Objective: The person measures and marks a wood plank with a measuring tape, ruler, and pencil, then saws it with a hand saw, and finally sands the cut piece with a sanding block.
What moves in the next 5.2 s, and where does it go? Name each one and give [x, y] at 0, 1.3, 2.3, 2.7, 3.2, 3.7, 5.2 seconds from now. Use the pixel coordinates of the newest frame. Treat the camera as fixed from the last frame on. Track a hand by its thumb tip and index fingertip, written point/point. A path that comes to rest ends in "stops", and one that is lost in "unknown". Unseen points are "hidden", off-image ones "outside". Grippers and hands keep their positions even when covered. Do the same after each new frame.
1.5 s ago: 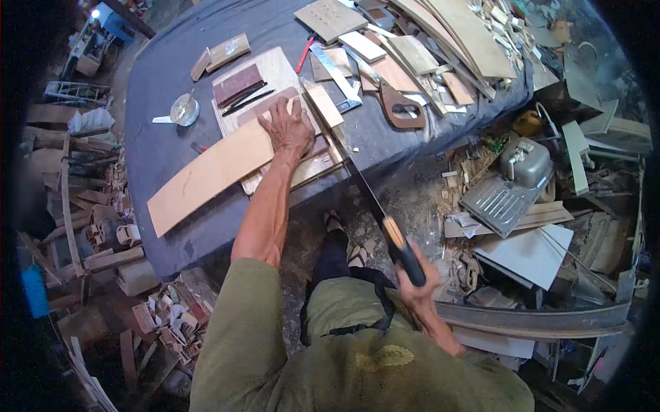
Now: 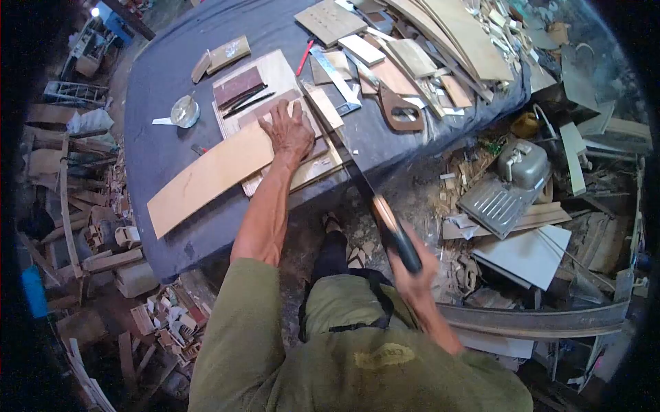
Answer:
hand saw with orange and black handle: [358, 180] [371, 201] [369, 194] [374, 203] [363, 185] [363, 183] [371, 195]
right hand: [393, 245]/[400, 216] [401, 263]/[407, 236] [399, 266]/[407, 236] [402, 267]/[412, 238] [396, 257]/[403, 226] [395, 255]/[405, 223] [404, 261]/[410, 231]

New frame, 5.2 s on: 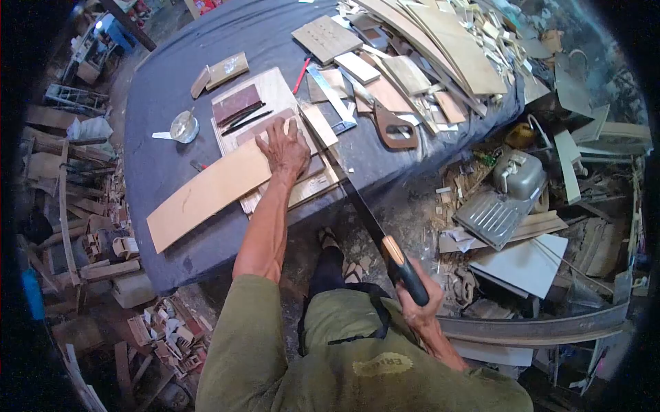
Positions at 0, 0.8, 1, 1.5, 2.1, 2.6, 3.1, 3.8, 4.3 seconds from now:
hand saw with orange and black handle: [365, 213] [359, 209] [362, 209] [355, 187] [359, 202] [355, 190] [351, 187] [367, 214] [368, 212]
right hand: [398, 277]/[403, 248] [386, 279]/[396, 248] [390, 277]/[399, 247] [386, 254]/[394, 223] [390, 267]/[397, 239] [385, 254]/[391, 224] [384, 249]/[389, 219] [398, 278]/[402, 252] [400, 275]/[407, 247]

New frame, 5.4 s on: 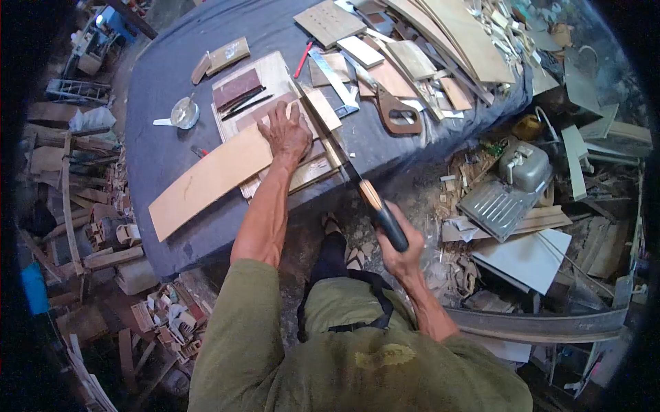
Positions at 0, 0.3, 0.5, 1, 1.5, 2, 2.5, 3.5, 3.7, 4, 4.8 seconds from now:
hand saw with orange and black handle: [350, 169] [370, 199] [352, 168] [350, 171] [350, 169] [351, 174] [354, 181] [365, 200] [351, 173] [369, 204] [363, 187]
right hand: [384, 234]/[390, 203] [401, 267]/[409, 239] [386, 232]/[391, 199] [382, 234]/[389, 199] [381, 231]/[386, 199] [381, 240]/[385, 212] [382, 249]/[389, 222] [396, 273]/[403, 244] [383, 242]/[388, 210] [402, 275]/[409, 246] [396, 258]/[403, 229]

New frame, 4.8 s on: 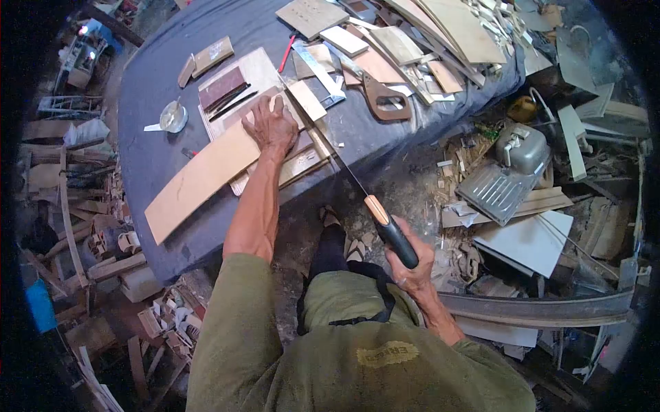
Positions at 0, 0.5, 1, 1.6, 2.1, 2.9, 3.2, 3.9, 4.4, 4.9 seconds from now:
hand saw with orange and black handle: [351, 176] [347, 172] [336, 163] [348, 180] [347, 178] [330, 151] [351, 181] [338, 158] [343, 169] [347, 163]
right hand: [389, 247]/[394, 217] [385, 243]/[390, 212] [374, 229]/[379, 197] [380, 245]/[386, 218] [384, 244]/[387, 215] [365, 207]/[370, 178] [386, 245]/[392, 220] [379, 219]/[382, 188] [383, 232]/[388, 201] [380, 226]/[388, 196]

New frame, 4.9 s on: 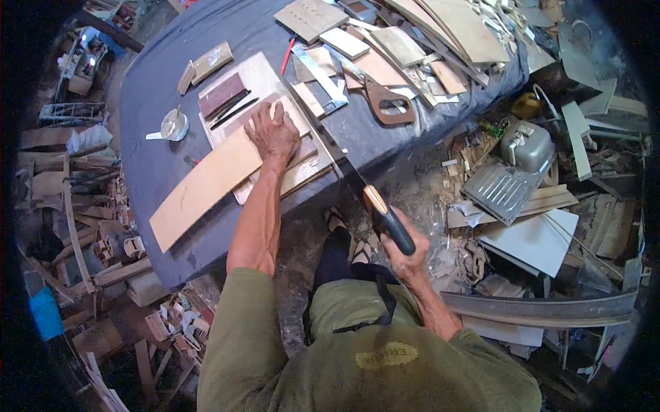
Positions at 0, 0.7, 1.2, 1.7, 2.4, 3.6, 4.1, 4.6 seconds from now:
hand saw with orange and black handle: [351, 173] [345, 99] [334, 74] [329, 73] [328, 73] [314, 77] stops
small rectangular plywood piece: [308, 101] [308, 101] [308, 101] [313, 109] [309, 86] [286, 114] [250, 127] [245, 135]
left hand: [286, 119]/[281, 107] [288, 120]/[271, 103] [260, 104]/[251, 91] [295, 89]/[284, 70] [314, 77]/[279, 54] [264, 111]/[265, 105] [224, 120]/[232, 110] [216, 123]/[233, 118]
right hand: [384, 236]/[392, 205] [380, 167]/[376, 127] [361, 119]/[344, 89] [349, 123]/[332, 86] [349, 121]/[343, 79] [266, 95]/[272, 98] [244, 119]/[237, 117] [239, 86]/[238, 75]

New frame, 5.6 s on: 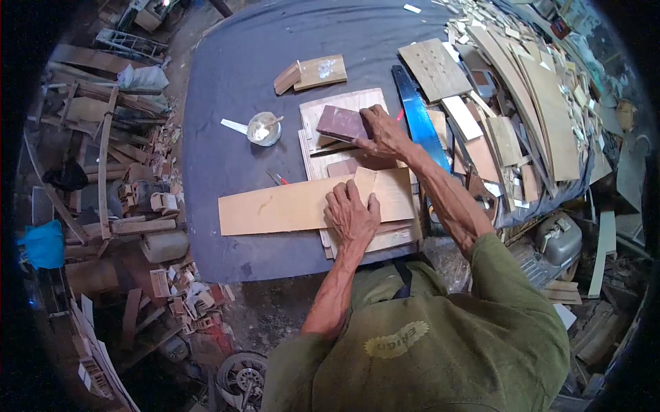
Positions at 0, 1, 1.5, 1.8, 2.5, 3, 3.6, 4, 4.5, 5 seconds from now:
small rectangular plywood piece: [364, 185] hidden hidden hidden [367, 186] [379, 185] [366, 174] [392, 183] [375, 164] [412, 192]
maroon sandpaper-wrapped sanding block: [344, 125] [393, 167] [398, 193] [398, 197] [425, 200] [405, 181] [434, 199] [414, 188] [408, 213] [435, 168]
left hand: [370, 200]/[349, 182] [374, 168]/[384, 153] [385, 187]/[390, 175] [395, 189]/[395, 174] [371, 189]/[359, 180] [387, 181]/[381, 161] [354, 163]/[345, 142] [395, 175]/[381, 149] [371, 149]/[352, 137] [415, 187]/[411, 166]
right hand: [358, 141]/[365, 116] [402, 188]/[412, 160] [413, 203]/[403, 192] [413, 211]/[398, 196] [434, 214]/[431, 189] [395, 206]/[406, 180] [444, 210]/[441, 178] [423, 203]/[421, 172] [427, 213]/[416, 189] [450, 173]/[439, 150]

